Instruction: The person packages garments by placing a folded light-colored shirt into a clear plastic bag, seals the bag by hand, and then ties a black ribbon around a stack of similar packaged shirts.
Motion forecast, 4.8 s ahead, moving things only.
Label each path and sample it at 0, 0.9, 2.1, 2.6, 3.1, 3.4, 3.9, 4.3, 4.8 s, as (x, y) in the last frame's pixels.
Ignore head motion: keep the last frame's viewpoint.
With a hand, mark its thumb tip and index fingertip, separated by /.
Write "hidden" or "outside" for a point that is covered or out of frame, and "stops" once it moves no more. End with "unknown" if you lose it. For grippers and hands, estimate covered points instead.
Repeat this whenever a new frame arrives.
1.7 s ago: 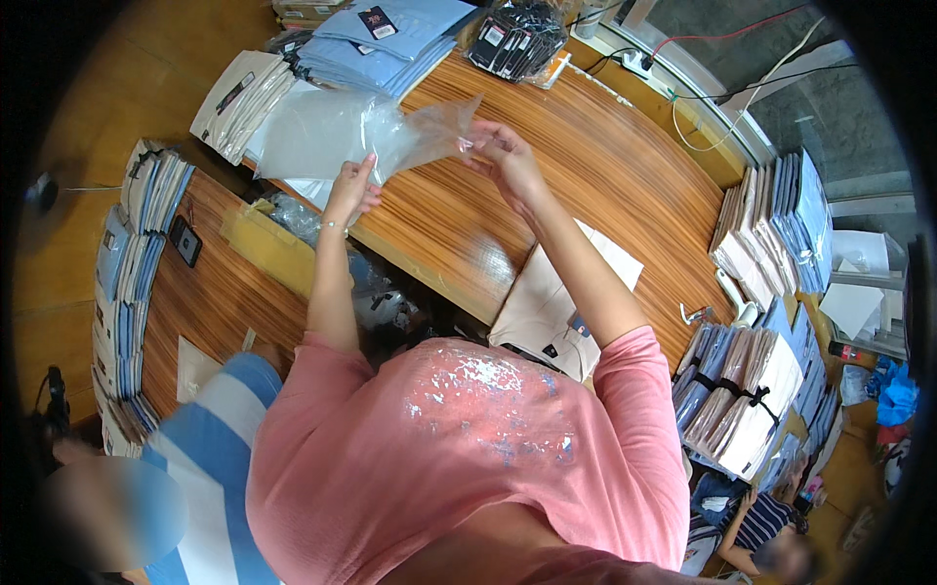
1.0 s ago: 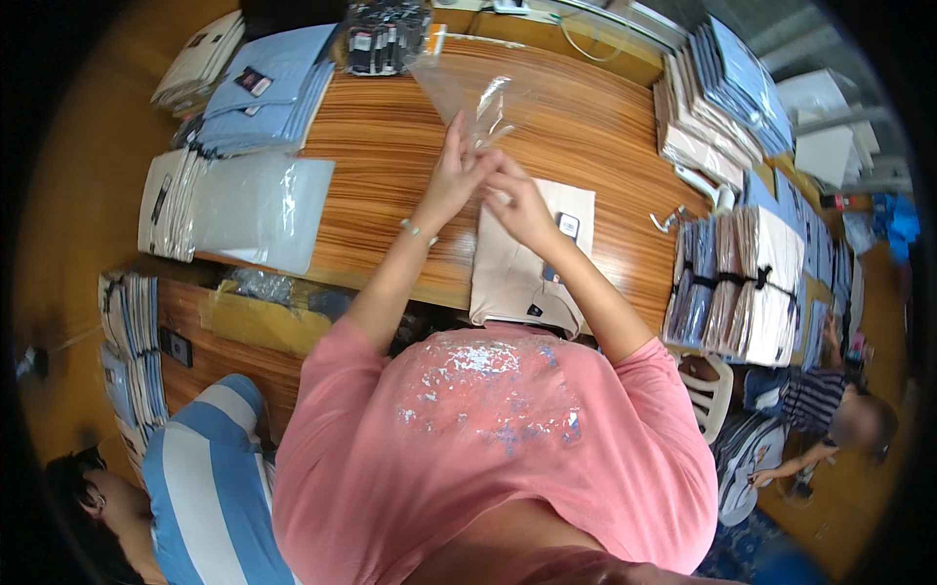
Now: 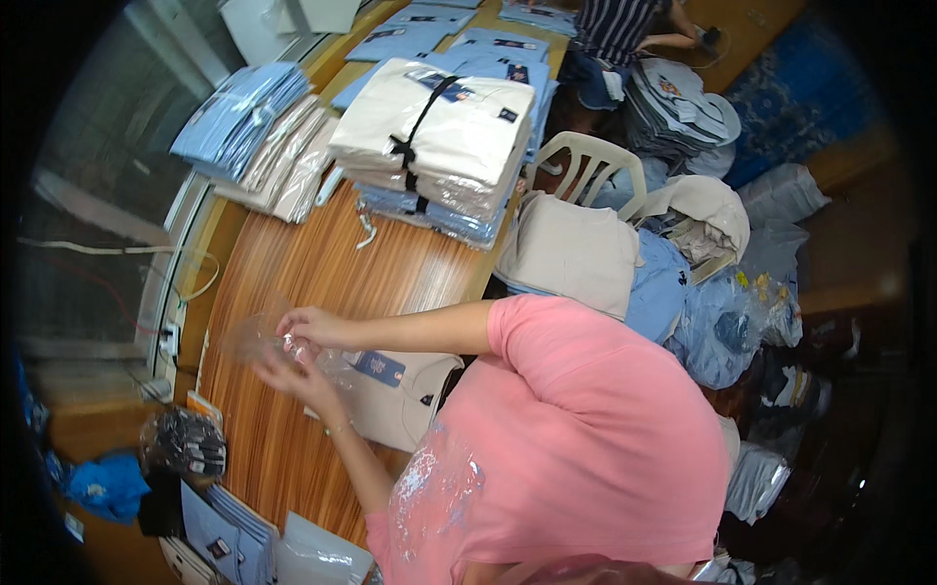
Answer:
clear plastic bag: (278, 344) (286, 299) (287, 329) (289, 336) (278, 349) (278, 346) (271, 311) (298, 283) (293, 313)
left hand: (293, 355)/(264, 355) (243, 359)/(243, 343) (246, 369)/(251, 366) (238, 387)/(250, 387) (237, 397)/(246, 394) (237, 398)/(245, 396) (260, 366)/(267, 342) (267, 350)/(265, 335) (249, 381)/(256, 358)
right hand: (285, 336)/(279, 332) (341, 263)/(340, 265) (372, 272)/(372, 271) (370, 269)/(371, 269) (364, 285)/(366, 288) (365, 267)/(368, 271) (343, 256)/(337, 261) (336, 260)/(328, 264) (319, 272)/(317, 279)

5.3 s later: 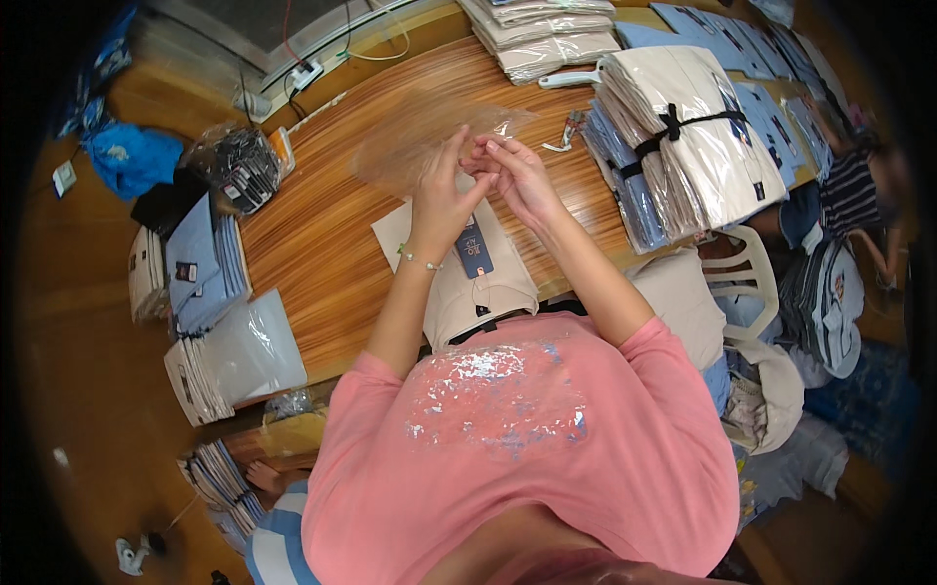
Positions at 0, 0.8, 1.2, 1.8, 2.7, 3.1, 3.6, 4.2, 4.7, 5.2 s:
clear plastic bag: (432, 139) (420, 155) (423, 156) (434, 135) (436, 144) (416, 146) (431, 148) (422, 147) (420, 138) (411, 153)
left hand: (487, 173)/(466, 129) (445, 178)/(450, 146) (443, 189)/(451, 157) (388, 185)/(390, 182) (383, 208)/(388, 204) (407, 193)/(409, 196) (401, 185)/(403, 184) (422, 218)/(425, 210) (345, 207)/(370, 194) (372, 220)/(382, 205)
right hand: (493, 144)/(479, 140) (492, 133)/(494, 129) (494, 128)/(494, 119) (477, 134)/(478, 132) (468, 143)/(481, 133) (465, 169)/(468, 166) (435, 193)/(438, 198) (475, 133)/(459, 152) (432, 159)/(416, 149) (466, 177)/(453, 170)

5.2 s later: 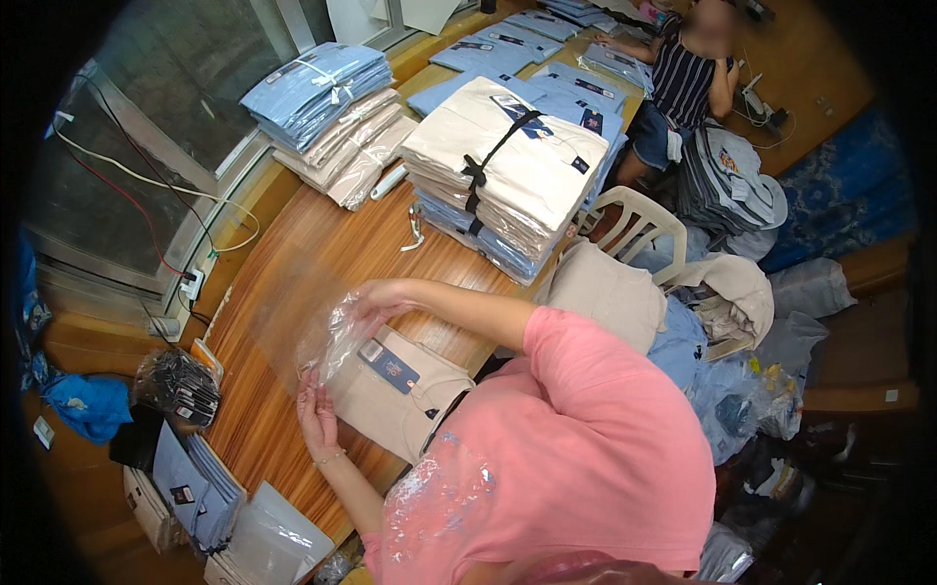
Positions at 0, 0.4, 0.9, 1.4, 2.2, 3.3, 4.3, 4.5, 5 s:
clear plastic bag: (305, 319) (303, 311) (305, 316) (297, 320) (296, 318) (382, 377) (330, 362) (301, 342) (325, 327)
folded beige shirt: (392, 388) (392, 388) (392, 388) (392, 388) (392, 388) (392, 388) (329, 361) (298, 341) (320, 324)
left hand: (306, 388)/(307, 372) (307, 383)/(306, 373) (303, 379)/(311, 376) (304, 379)/(306, 380) (325, 386)/(317, 378) (422, 453)/(422, 452) (388, 391)/(345, 367) (347, 384)/(317, 372) (416, 387)/(432, 374)
right hand: (355, 316)/(343, 315) (364, 307)/(355, 309) (354, 302)/(354, 304) (353, 310)/(358, 310) (361, 307)/(363, 305) (470, 376)/(468, 377) (399, 367)/(402, 371) (357, 384)/(335, 371) (381, 309)/(373, 297)

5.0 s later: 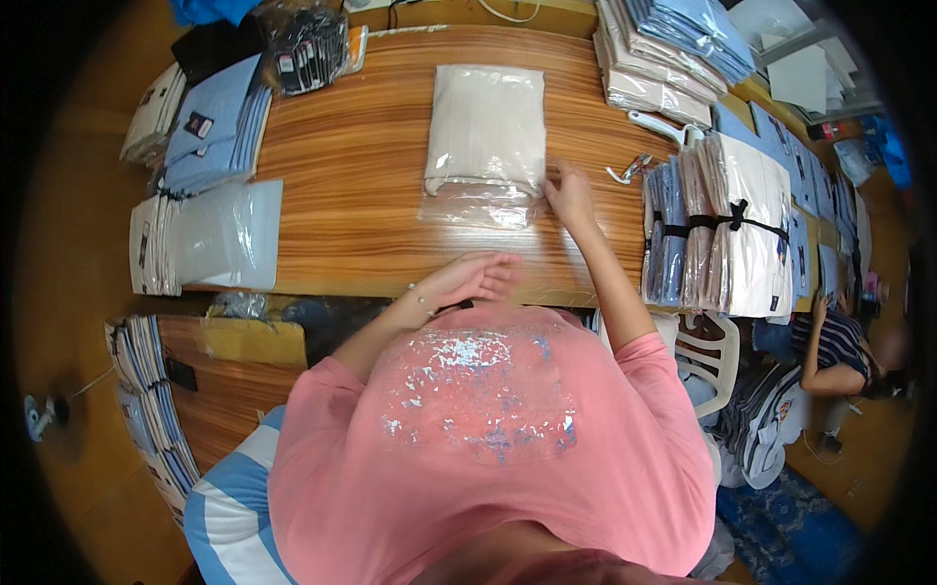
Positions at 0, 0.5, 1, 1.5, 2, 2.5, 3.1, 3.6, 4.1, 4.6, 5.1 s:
clear plastic bag: (486, 135) (489, 132) (484, 125) (472, 144) (474, 146) (469, 160) (473, 155) (475, 167) (473, 165) (473, 166) (474, 152)
folded beige shirt: (486, 129) (488, 129) (483, 121) (471, 140) (474, 142) (469, 154) (473, 148) (475, 160) (473, 158) (473, 160) (474, 152)
left hand: (498, 256)/(517, 262) (479, 221)/(484, 208) (488, 203)/(492, 179) (475, 262)/(484, 234) (508, 201)/(522, 174) unknown
right hand: (541, 178)/(546, 163) (497, 177)/(475, 158) (502, 170)/(485, 153) (499, 205)/(493, 186) (478, 241)/(474, 237) (500, 259)/(493, 250) (543, 259)/(537, 250) (554, 225)/(544, 212) (541, 240)/(532, 230) (532, 244)/(529, 233) (533, 171)/(533, 174)

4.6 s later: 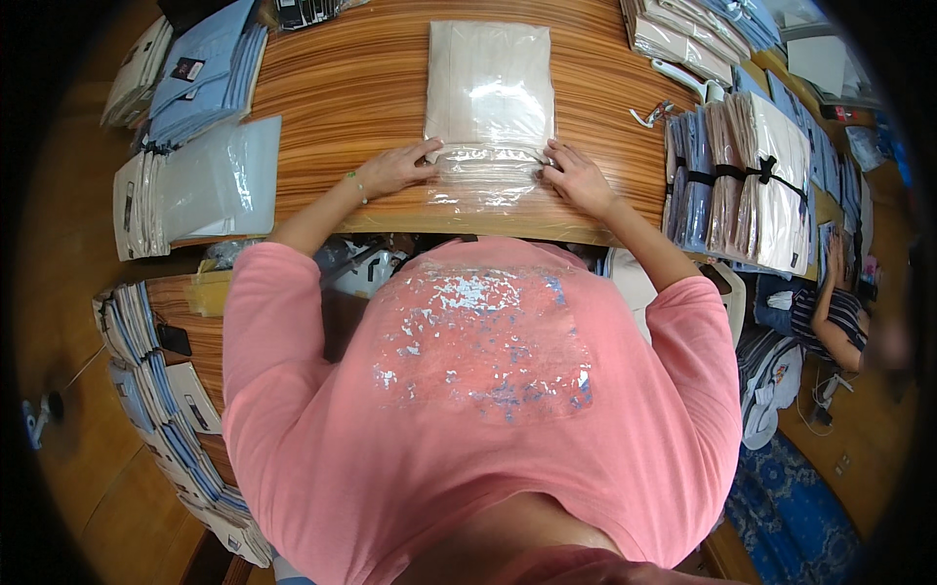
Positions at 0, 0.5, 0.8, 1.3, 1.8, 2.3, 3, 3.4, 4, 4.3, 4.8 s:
clear plastic bag: (490, 98) (491, 84) (493, 82) (491, 84) (488, 77) (493, 80) (491, 82) (525, 58) (502, 76) stops
folded beige shirt: (490, 92) (491, 84) (493, 82) (491, 84) (488, 77) (493, 80) (491, 82) (525, 58) (502, 76) stops
left hand: (427, 173)/(428, 163) (426, 110)/(428, 108) (429, 86)/(428, 87) (434, 88)/(427, 93) (416, 90)/(420, 76) (423, 97)/(420, 75) (419, 109)/(422, 86) (424, 80)/(424, 58) (458, 19)/(439, 5) (494, 33)/(482, 17) (493, 40)/(483, 24)
right hand: (552, 179)/(548, 169) (553, 106)/(551, 110) (553, 105)/(552, 104) (545, 106)/(546, 112) (529, 100)/(530, 95) (520, 101)/(534, 81) (506, 125)/(532, 89) (537, 93)/(531, 80) (523, 17)/outside (499, 36)/(504, 19) (493, 43)/(498, 27)

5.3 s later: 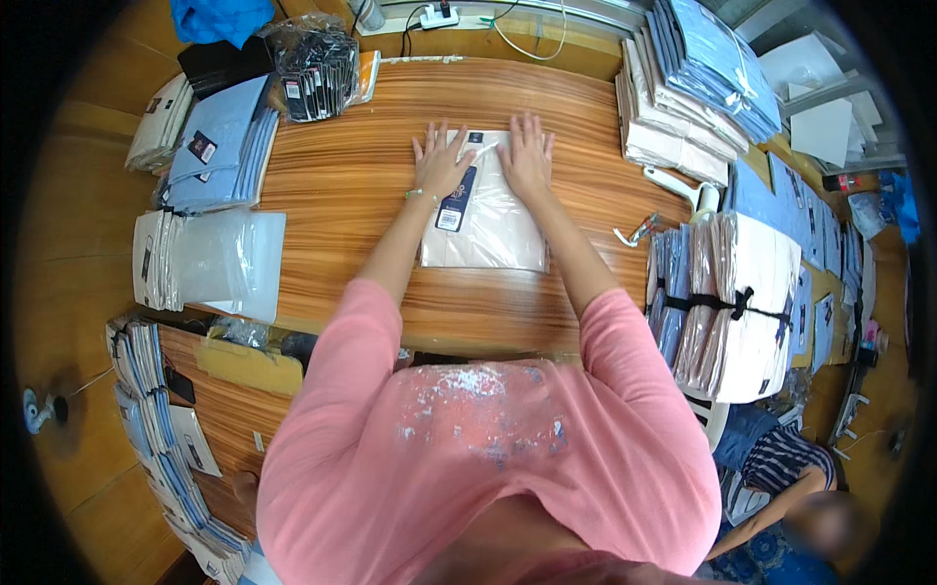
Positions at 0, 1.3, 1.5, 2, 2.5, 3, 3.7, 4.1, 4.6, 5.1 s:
clear plastic bag: (485, 202) (483, 281) (479, 263) (482, 235) (309, 221) stops
folded beige shirt: (485, 202) (483, 281) (479, 263) (482, 235) (309, 221) stops
bundle of packaged cream shirts tied with black ribbon: (757, 306) (757, 306) (757, 306) (757, 306) (764, 291) (736, 294) (717, 280) (566, 278) (485, 267) (485, 267)
left hand: (474, 149)/(460, 120) (431, 258)/(454, 257) (443, 235)/(455, 238) (460, 206)/(447, 176) (634, 318)/(652, 273) (709, 306)/(702, 271) (569, 265)/(569, 222) (487, 271)/(510, 265) (436, 262)/(428, 247) (424, 255)/(425, 252)
right hand: (499, 145)/(515, 117) (545, 278)/(530, 260) (543, 268)/(536, 252) (647, 360)/(675, 350) (764, 360)/(786, 336) (789, 321)/(784, 320) (762, 294)/(774, 273) (595, 302)/(671, 252) (539, 261)/(561, 235) (465, 281)/(464, 261)

